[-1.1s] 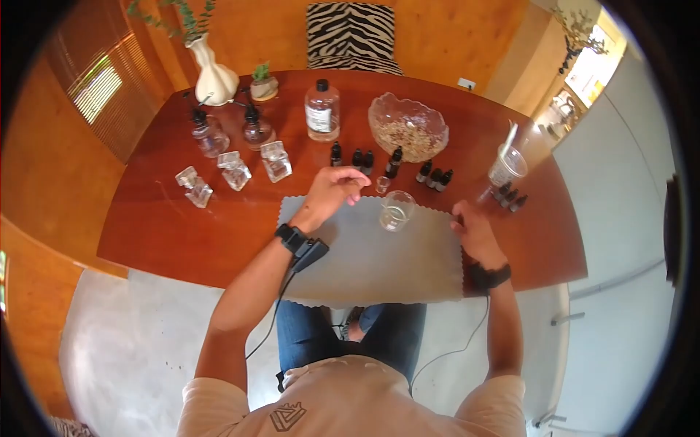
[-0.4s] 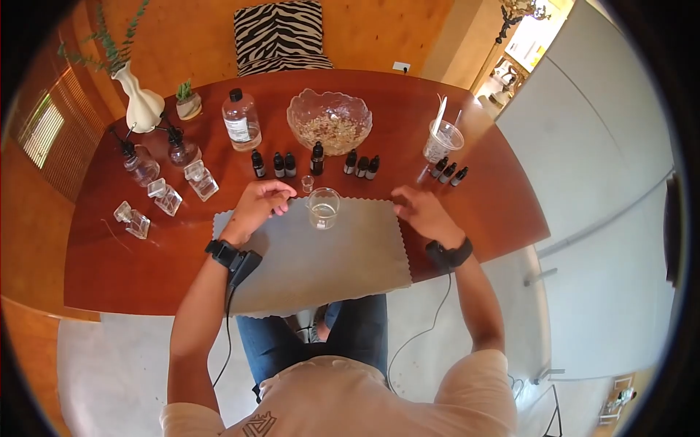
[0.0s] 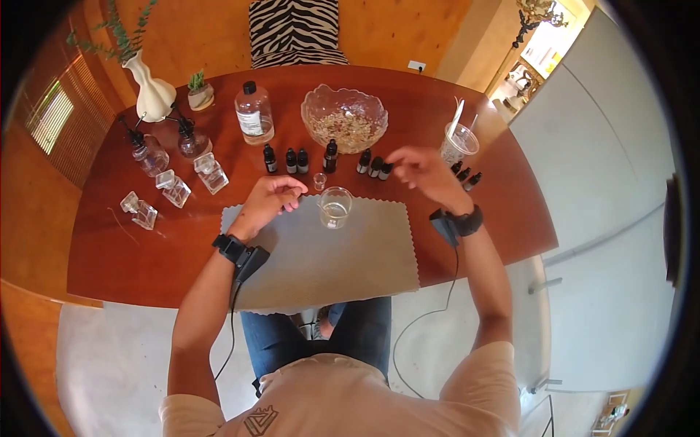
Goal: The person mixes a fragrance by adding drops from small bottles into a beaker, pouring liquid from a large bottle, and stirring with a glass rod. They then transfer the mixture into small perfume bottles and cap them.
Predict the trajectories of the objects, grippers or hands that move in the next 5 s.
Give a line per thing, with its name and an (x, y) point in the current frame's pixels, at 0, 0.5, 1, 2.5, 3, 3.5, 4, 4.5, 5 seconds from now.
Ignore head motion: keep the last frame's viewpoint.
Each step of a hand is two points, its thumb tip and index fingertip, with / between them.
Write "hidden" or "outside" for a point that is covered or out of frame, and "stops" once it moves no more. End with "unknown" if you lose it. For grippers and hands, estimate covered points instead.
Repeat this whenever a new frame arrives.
tiny clear glass measuring cup: (319, 181) (320, 183) (345, 119) hidden hidden hidden (365, 128) (357, 113) (324, 169)
left hand: (295, 196)/(305, 190) (305, 197)/(313, 183) (296, 156)/(306, 139) (331, 132)/(338, 129) (349, 134)/(353, 131) (361, 135)/(360, 130) (366, 131)/(368, 129) (362, 111)/(363, 109) (322, 176)/(328, 173)
right hand: (403, 172)/(392, 162) (324, 187)/(320, 176) (352, 117)/(349, 117) (414, 140)/(412, 144) (410, 142)/(410, 145) (408, 148)/(407, 147) (410, 146)/(409, 146) (416, 144)/(413, 144) (408, 143)/(406, 146)

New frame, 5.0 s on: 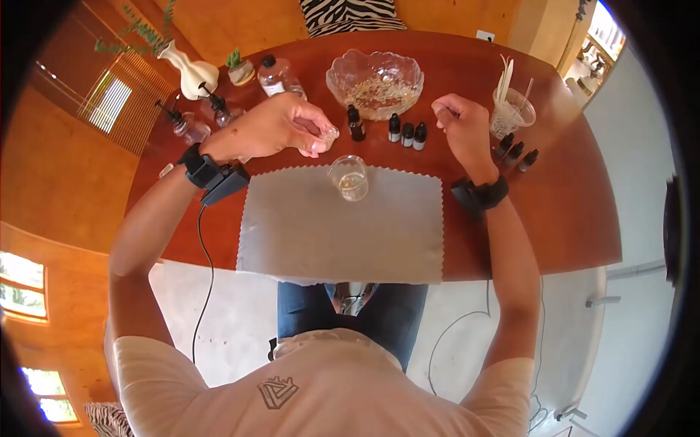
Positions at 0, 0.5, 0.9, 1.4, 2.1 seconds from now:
tiny clear glass measuring cup: (328, 137) (334, 169) (357, 174) (353, 168) (349, 160)
left hand: (320, 144)/(329, 140) (323, 163)/(324, 159) (347, 162)/(349, 161) (340, 167)/(348, 167) (337, 163)/(347, 152)
right hand: (438, 106)/(437, 110) (425, 119)/(421, 121) (425, 118)/(420, 119) (427, 120)/(424, 120) (428, 120)/(426, 121)

